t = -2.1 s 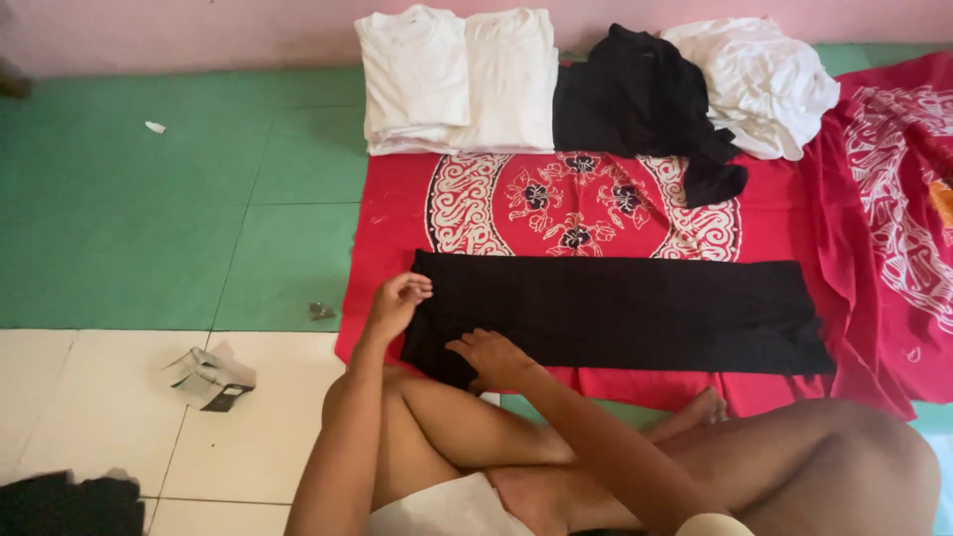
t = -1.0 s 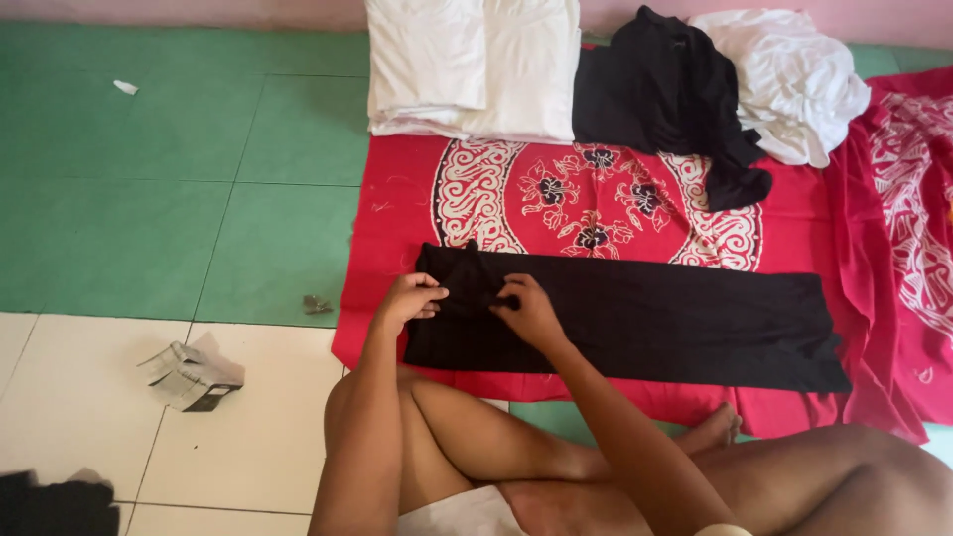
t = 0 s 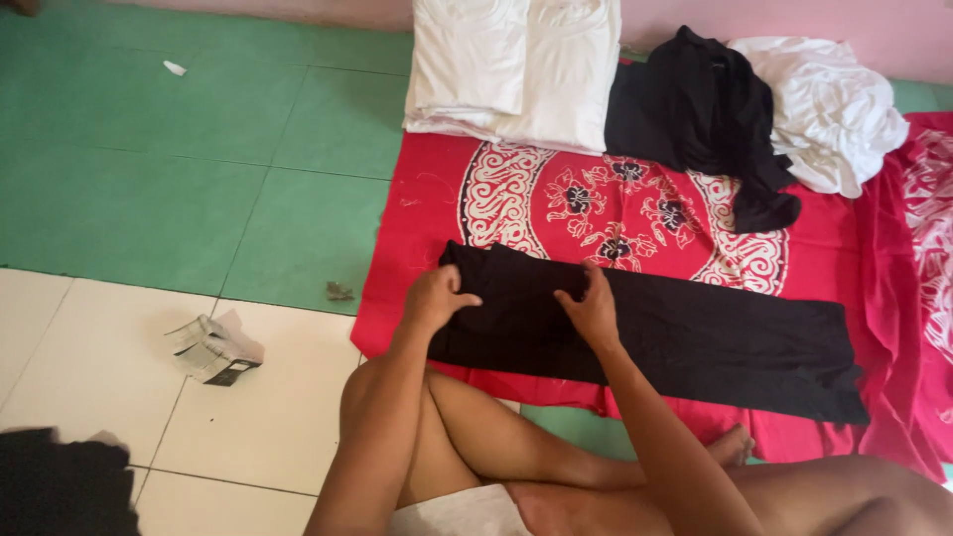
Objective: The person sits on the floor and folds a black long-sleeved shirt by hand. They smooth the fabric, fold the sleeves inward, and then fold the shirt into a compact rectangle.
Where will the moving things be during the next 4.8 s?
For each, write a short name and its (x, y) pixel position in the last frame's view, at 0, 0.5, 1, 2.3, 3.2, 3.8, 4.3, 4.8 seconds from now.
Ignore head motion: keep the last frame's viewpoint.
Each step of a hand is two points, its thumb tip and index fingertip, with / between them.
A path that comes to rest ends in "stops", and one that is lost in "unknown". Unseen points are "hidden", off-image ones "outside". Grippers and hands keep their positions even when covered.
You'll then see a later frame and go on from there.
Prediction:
black long-sleeved shirt: (645, 331) (636, 333) (645, 333) (640, 310) (642, 299) (621, 301) (647, 290) (643, 330)
left hand: (478, 303)/(454, 292) (490, 333)/(486, 322) (492, 283)/(496, 277) (479, 276)/(481, 267) (477, 263)/(481, 251) (526, 204)/(537, 186) (517, 202)/(523, 195) (486, 341)/(483, 322)
right hand: (558, 293)/(584, 261) (695, 370)/(682, 338) (830, 337)/(827, 335) (783, 340)/(787, 325) (824, 308)/(846, 308) (784, 246)/(767, 225) (845, 278)/(850, 263) (845, 386)/(825, 371)

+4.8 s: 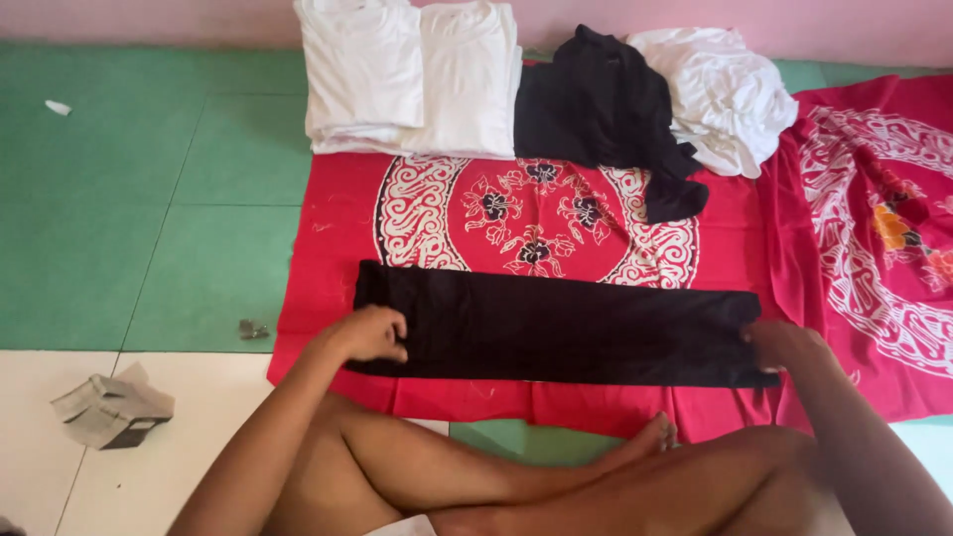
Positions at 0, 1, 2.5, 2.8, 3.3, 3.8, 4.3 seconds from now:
black long-sleeved shirt: (563, 329) (539, 328) stops
left hand: (404, 359)/(402, 340) (360, 251)/(344, 257) (384, 317)/(373, 300) (374, 321)/(359, 287) (448, 357)/(431, 289) stops
right hand: (758, 362)/(742, 349) (690, 338)/(712, 320) (427, 299)/(430, 280) (472, 288)/(474, 273) (648, 342)/(665, 296) (731, 323)/(739, 304) (736, 314)/(749, 310)

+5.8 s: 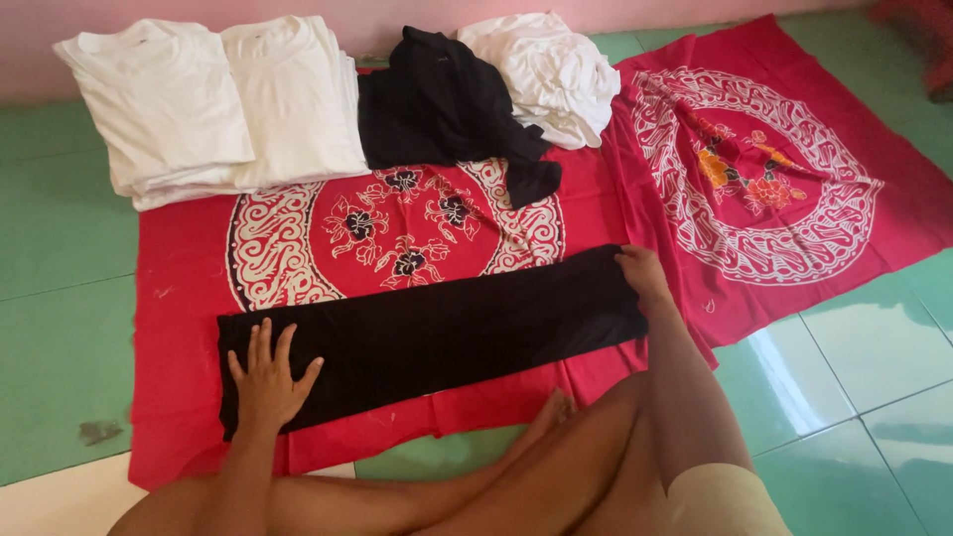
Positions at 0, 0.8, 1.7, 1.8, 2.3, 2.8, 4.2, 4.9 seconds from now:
black long-sleeved shirt: (439, 337) (435, 340) (438, 337) (438, 335) (420, 342) (432, 337) (439, 344) (437, 344)
left hand: (319, 359)/(293, 326) (402, 305)/(395, 286) (362, 364)/(315, 301) (342, 390)/(301, 324) (342, 397)/(285, 332) (350, 413)/(293, 334) (535, 384)/(498, 318) (532, 389)/(498, 320)
right hand: (610, 257)/(612, 253) (597, 259)/(609, 261) (511, 333)/(498, 284) (528, 338)/(511, 280) (599, 312)/(613, 279) (613, 332)/(637, 309) (623, 282)/(630, 293) (610, 308)/(633, 293)

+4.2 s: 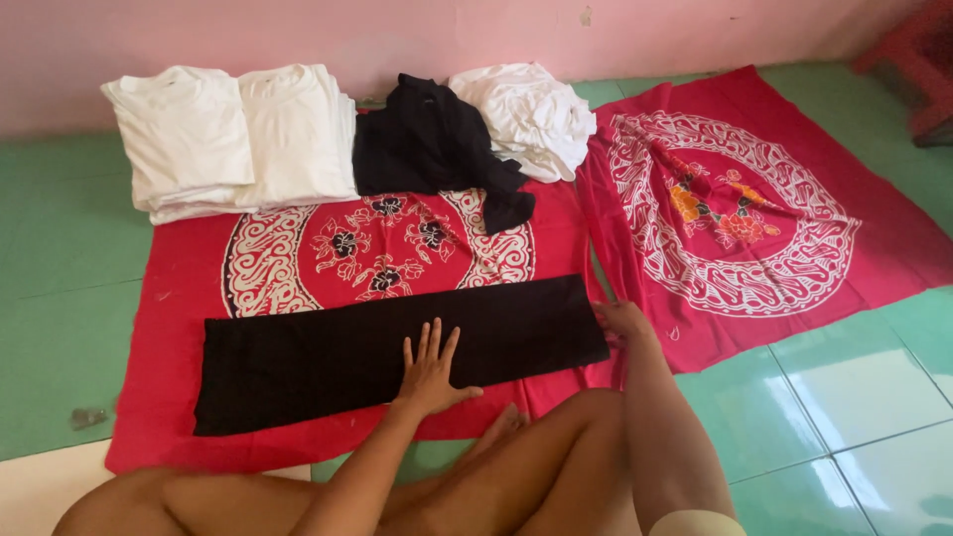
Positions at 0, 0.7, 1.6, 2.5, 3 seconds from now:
black long-sleeved shirt: (402, 353) (399, 352) (373, 353) (370, 356) (363, 358)
left hand: (484, 392)/(455, 329) (481, 397)/(456, 331) (479, 318)/(461, 308) (491, 350)/(479, 316) (537, 355)/(529, 351)
right hand: (587, 304)/(597, 316) (571, 327)/(596, 316) (512, 315)/(523, 266) (520, 357)/(523, 280) (520, 307)/(504, 305)

